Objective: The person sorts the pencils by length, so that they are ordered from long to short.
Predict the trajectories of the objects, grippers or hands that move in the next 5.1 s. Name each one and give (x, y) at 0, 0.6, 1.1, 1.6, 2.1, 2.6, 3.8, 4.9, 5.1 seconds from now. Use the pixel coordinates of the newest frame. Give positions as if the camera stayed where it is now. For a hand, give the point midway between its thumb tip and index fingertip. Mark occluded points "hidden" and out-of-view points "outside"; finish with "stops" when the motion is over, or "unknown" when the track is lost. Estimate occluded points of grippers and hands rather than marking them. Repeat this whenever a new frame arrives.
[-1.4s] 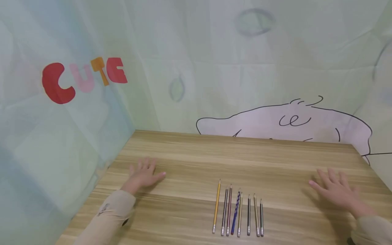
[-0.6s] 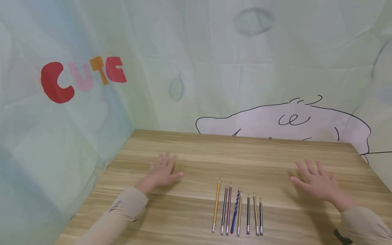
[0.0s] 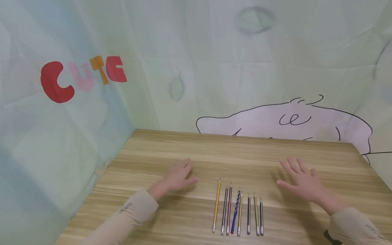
blue patterned pencil: (236, 211) (236, 211) (236, 211) (236, 211) (236, 211) (236, 211) (236, 211) (239, 219) (243, 220)
left hand: (189, 169) (200, 176) (206, 183) (210, 188) (212, 190) (213, 193) stops
right hand: (270, 169) (254, 174) (240, 183) (230, 190) (224, 193) (221, 194) (220, 195) (222, 194) (223, 193)

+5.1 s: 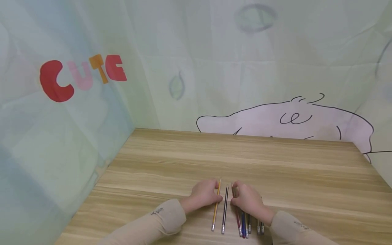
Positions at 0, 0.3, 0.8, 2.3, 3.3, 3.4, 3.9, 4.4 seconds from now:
yellow pencil: (217, 203) (217, 203) (216, 204) (216, 195) (220, 185) stops
red striped pencil: (236, 210) (236, 210) (236, 209) (234, 195) (229, 188) (228, 188) (226, 187) (226, 185)
left hand: (212, 194) (212, 194) (211, 194) (211, 182) (212, 176) stops
right hand: (224, 192) (224, 192) (224, 193) (224, 183) (220, 177) (220, 177) (218, 176) (217, 174)

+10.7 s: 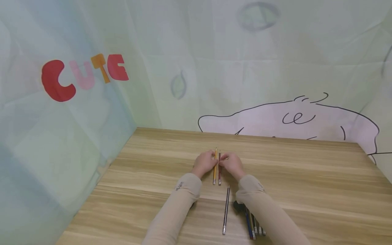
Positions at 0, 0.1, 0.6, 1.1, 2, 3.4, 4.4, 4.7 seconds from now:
blue patterned pencil: (248, 221) (248, 221) (248, 221) (248, 221) (248, 221) (248, 221) (244, 214) (243, 213)
left hand: (209, 156) (209, 157) (209, 156) (209, 155) (215, 163) (219, 188) (221, 197) (222, 198)
right hand: (212, 161) (212, 161) (213, 159) (219, 156) (227, 161) (234, 186) (232, 196) (231, 198)

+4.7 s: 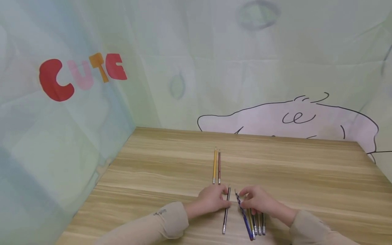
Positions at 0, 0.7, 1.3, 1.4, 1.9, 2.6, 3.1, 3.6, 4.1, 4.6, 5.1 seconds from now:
black striped pencil: (227, 210) (226, 209) (224, 208) (223, 208) (222, 208) (224, 200) (227, 192) (228, 188) stops
blue patterned pencil: (244, 214) (243, 214) (244, 214) (244, 214) (244, 214) (244, 206) (242, 195) (239, 189) (238, 187) stops
left hand: (222, 198) (222, 199) (220, 199) (220, 199) (220, 199) (221, 190) (221, 181) (222, 178) stops
right hand: (231, 198) (229, 201) (229, 201) (229, 201) (229, 201) (231, 193) (231, 183) (230, 179) stops

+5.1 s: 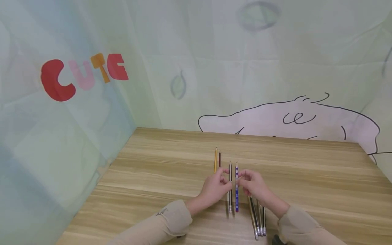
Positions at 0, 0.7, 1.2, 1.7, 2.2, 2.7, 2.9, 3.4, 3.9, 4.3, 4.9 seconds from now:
black striped pencil: (230, 187) (231, 188) (231, 188) (231, 187) (230, 184) (228, 178) (228, 174) (228, 169) stops
blue patterned pencil: (237, 187) (237, 188) (236, 188) (236, 188) (236, 186) (236, 180) (236, 177) (236, 172) (236, 167) stops
left hand: (223, 177) (223, 177) (224, 177) (223, 177) (223, 174) (221, 168) (221, 165) (220, 159) stops
right hand: (229, 179) (228, 180) (228, 181) (228, 180) (228, 178) (227, 171) (227, 169) (227, 163) (227, 158) stops

